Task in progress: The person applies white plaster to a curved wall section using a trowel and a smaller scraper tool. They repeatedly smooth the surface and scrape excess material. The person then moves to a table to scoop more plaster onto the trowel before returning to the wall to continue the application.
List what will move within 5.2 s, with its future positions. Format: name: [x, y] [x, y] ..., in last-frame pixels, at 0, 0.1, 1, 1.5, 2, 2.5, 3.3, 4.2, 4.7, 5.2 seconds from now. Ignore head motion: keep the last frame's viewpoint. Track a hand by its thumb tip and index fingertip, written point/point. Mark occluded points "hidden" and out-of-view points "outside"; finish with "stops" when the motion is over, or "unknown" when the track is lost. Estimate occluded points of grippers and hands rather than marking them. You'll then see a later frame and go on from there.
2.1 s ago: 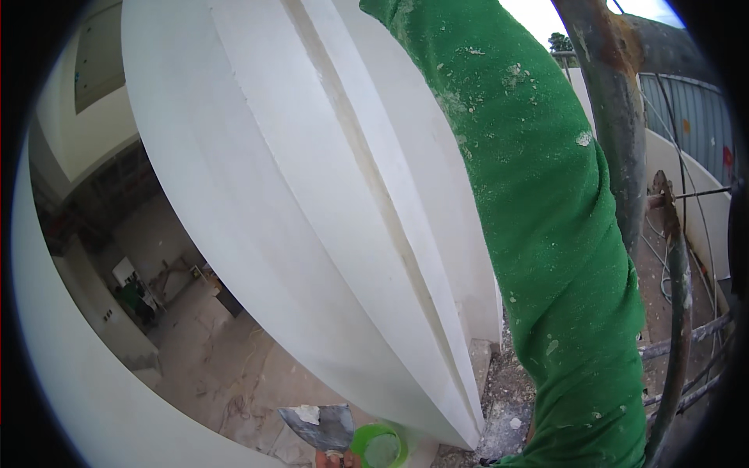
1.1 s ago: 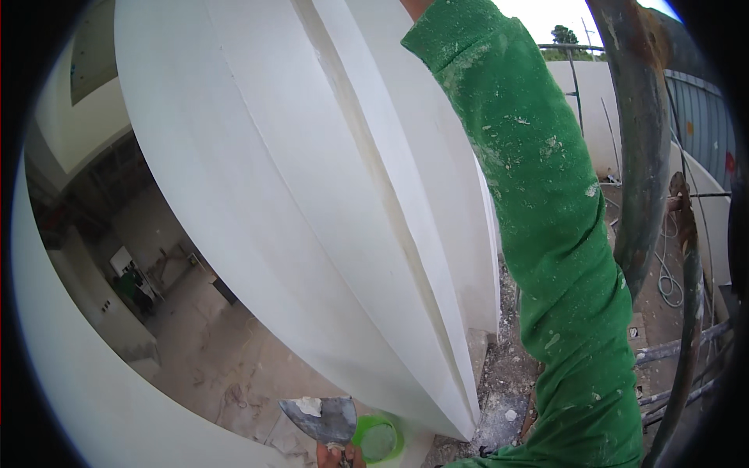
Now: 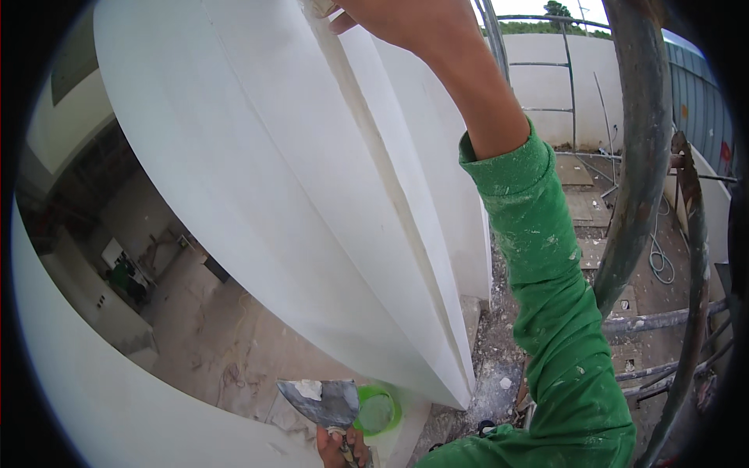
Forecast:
flat metal scraper with pale grip: [318, 7] [323, 6] [408, 120] [435, 252] [453, 308] [460, 344] [446, 271] [452, 301] [469, 315] [478, 338]
left hand: [335, 432]/[327, 412] [331, 433]/[329, 414] [330, 435]/[331, 415] [325, 435]/[326, 413] [320, 437]/[320, 412] stops
right hand: outside outside [399, 168]/[407, 177] [434, 280]/[437, 273] [451, 324]/[451, 315] [458, 352]/[459, 342] [443, 303]/[446, 294] [450, 324]/[452, 315] [464, 337]/[464, 324] [473, 353]/[473, 342]

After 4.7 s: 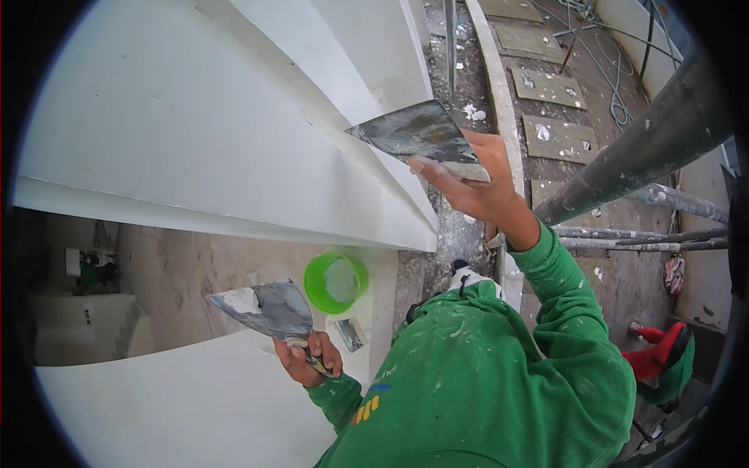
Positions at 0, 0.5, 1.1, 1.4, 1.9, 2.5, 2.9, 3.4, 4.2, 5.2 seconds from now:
wide putty knife with handle: [272, 310] [272, 316] [273, 316] [278, 314] [272, 312] [266, 317] [309, 374] [289, 360] [255, 333] [259, 343]
flat metal scraper with pale grip: [421, 138] [438, 170] [452, 196] [464, 153] [569, 241] [517, 284] [477, 264] [476, 248] [396, 105] [429, 197]
left hand: [287, 347]/[279, 312] [286, 350]/[279, 317] [289, 352]/[281, 318] [292, 351]/[276, 316] [286, 346]/[280, 315] [279, 348]/[275, 320] [282, 359]/[280, 338] [277, 361]/[278, 345] [274, 359]/[270, 333] [277, 368]/[269, 338]
right hand: [420, 171]/[416, 152] [436, 191]/[434, 176] [450, 209]/[452, 200] [450, 179]/[449, 175] [552, 245]/[559, 242] [512, 290]/[519, 285] [475, 271]/[478, 264] [476, 254]/[478, 245] [381, 153]/[388, 142] [425, 214]/[426, 203]

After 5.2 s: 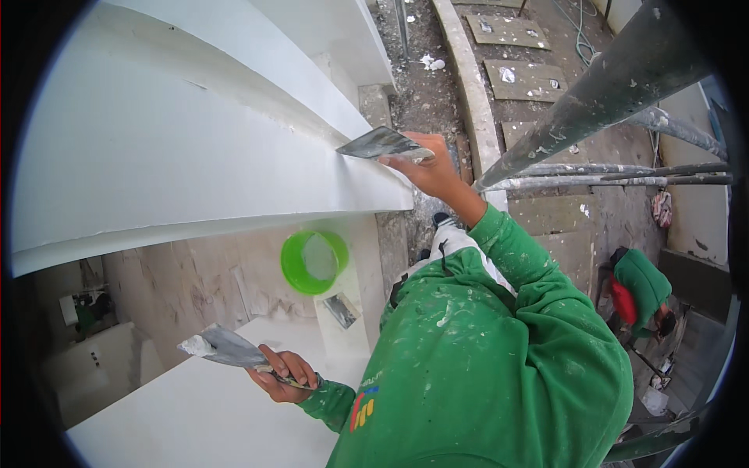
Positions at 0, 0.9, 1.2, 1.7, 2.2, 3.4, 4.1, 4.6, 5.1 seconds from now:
wide putty knife with handle: [229, 350] [273, 316] [276, 312] [274, 293] [274, 300] [304, 331] [317, 318] [291, 296] [281, 319]
flat metal scraper with pale grip: [384, 145] [445, 196] [434, 172] hidden hidden [431, 217] hidden hidden hidden
left hand: [253, 373]/[240, 341] [302, 355]/[278, 313] [306, 348]/[284, 313] [309, 320]/[299, 305] [314, 323]/[301, 307] [318, 370]/[312, 322] [326, 353]/[315, 314] [300, 329]/[302, 298] [296, 361]/[287, 315]
right hand: [383, 165]/[382, 152] [443, 207]/[442, 190] [442, 176]/[432, 161] unknown

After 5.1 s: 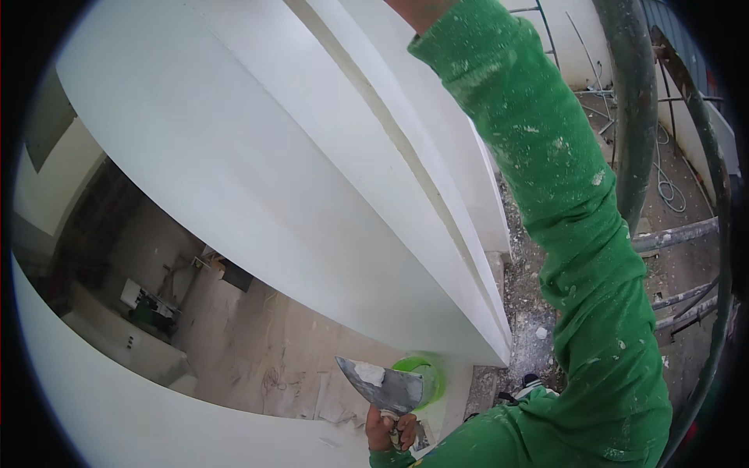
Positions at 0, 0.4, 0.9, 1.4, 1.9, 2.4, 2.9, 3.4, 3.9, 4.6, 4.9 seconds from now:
wide putty knife with handle: [385, 387] [388, 384] [388, 393] [459, 408] [450, 417] [444, 403] [442, 400] [434, 396] [441, 387] [424, 436] [419, 432]
flat metal scraper with pale grip: [418, 191] [421, 231] [474, 321] [486, 404] [490, 413] [521, 381] [494, 381] [515, 360] [477, 377] [499, 409] [498, 414]
left hand: [383, 418]/[389, 389] [383, 414]/[388, 380] [380, 423]/[390, 391] [442, 431]/[465, 407] [440, 417]/[445, 404] [422, 427]/[435, 441] [438, 408]/[437, 390] [419, 417]/[428, 439] [432, 413]/[439, 411] [438, 453]/[434, 451] [432, 439]/[434, 422]
right hand: outside [452, 255]/[413, 242] [486, 336]/[468, 327] [497, 411]/[483, 395] [489, 400]/[476, 395] [530, 411]/[519, 372] [507, 365]/[499, 361] [525, 387]/[513, 348] [484, 395]/[461, 380] [501, 404]/[495, 401] [503, 404]/[496, 404]

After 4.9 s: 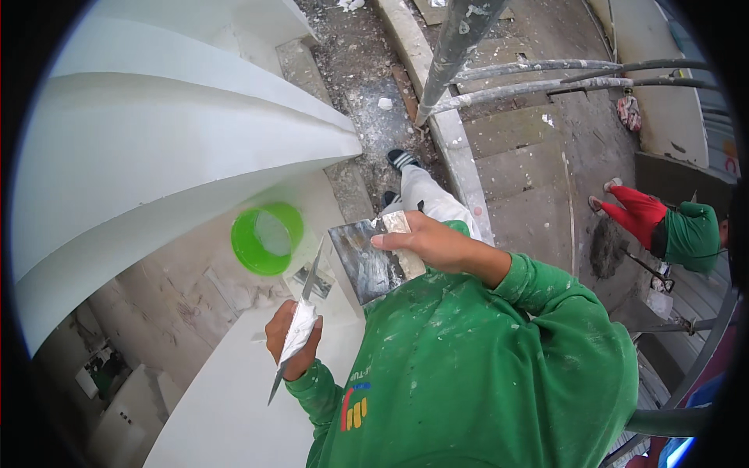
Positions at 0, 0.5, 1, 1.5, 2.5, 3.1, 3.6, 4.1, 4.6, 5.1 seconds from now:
wide putty knife with handle: [298, 324] [318, 305] [312, 315] [335, 288] [378, 221] [360, 250] [387, 266] [349, 280] [261, 304] [229, 331]
flat metal scraper with pale grip: [376, 256] [388, 297] [340, 260] [381, 295] [366, 162] [355, 68] [417, 197] [335, 210] [248, 227] [236, 238]
left hand: [319, 319]/[304, 301] [312, 293]/[308, 291] [307, 359]/[330, 321] [326, 294]/[306, 295] [382, 272]/[361, 242] [360, 291]/[345, 265] [368, 311]/[378, 293] [354, 337]/[357, 329] [288, 346]/[281, 321] [277, 356]/[258, 335]
right hand: [375, 242]/[366, 238] [409, 276]/[377, 259] [371, 276]/[342, 256] [375, 282]/[352, 258] [395, 198]/[368, 196] [374, 70]/[368, 58] [394, 225]/[378, 155] [290, 244]/[302, 257] [268, 224]/[257, 205] [260, 233]/[216, 250]

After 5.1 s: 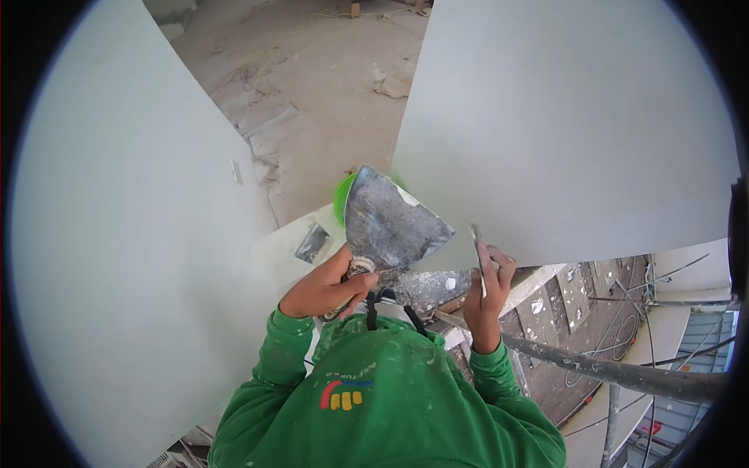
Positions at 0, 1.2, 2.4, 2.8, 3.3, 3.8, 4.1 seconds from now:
wide putty knife with handle: [389, 225] [303, 317] [293, 311] [295, 317] [299, 340] [289, 298] [224, 287]
flat metal scraper with pale grip: [479, 257] [354, 285] [395, 271] [385, 254] [355, 182] [363, 192] [389, 249]
green plastic bucket: [344, 199] [344, 199] [372, 211] [364, 204] [358, 157] [391, 156] [391, 156]
spare plaster-stained metal scraper: [314, 243] [314, 243] [364, 218] [361, 215] [353, 164] [389, 162] [389, 162]
left hand: [371, 278]/[380, 253] [311, 346]/[299, 337] [305, 342]/[298, 333] [307, 344]/[299, 336] [312, 364]/[303, 355] [302, 324]/[297, 320] [243, 311]/[237, 305]
right hand: [474, 271]/[477, 243] [347, 274]/[352, 264] [387, 241]/[382, 254] [381, 231]/[381, 237] [353, 173]/[350, 174] [351, 172]/[338, 178] [372, 228]/[358, 236]

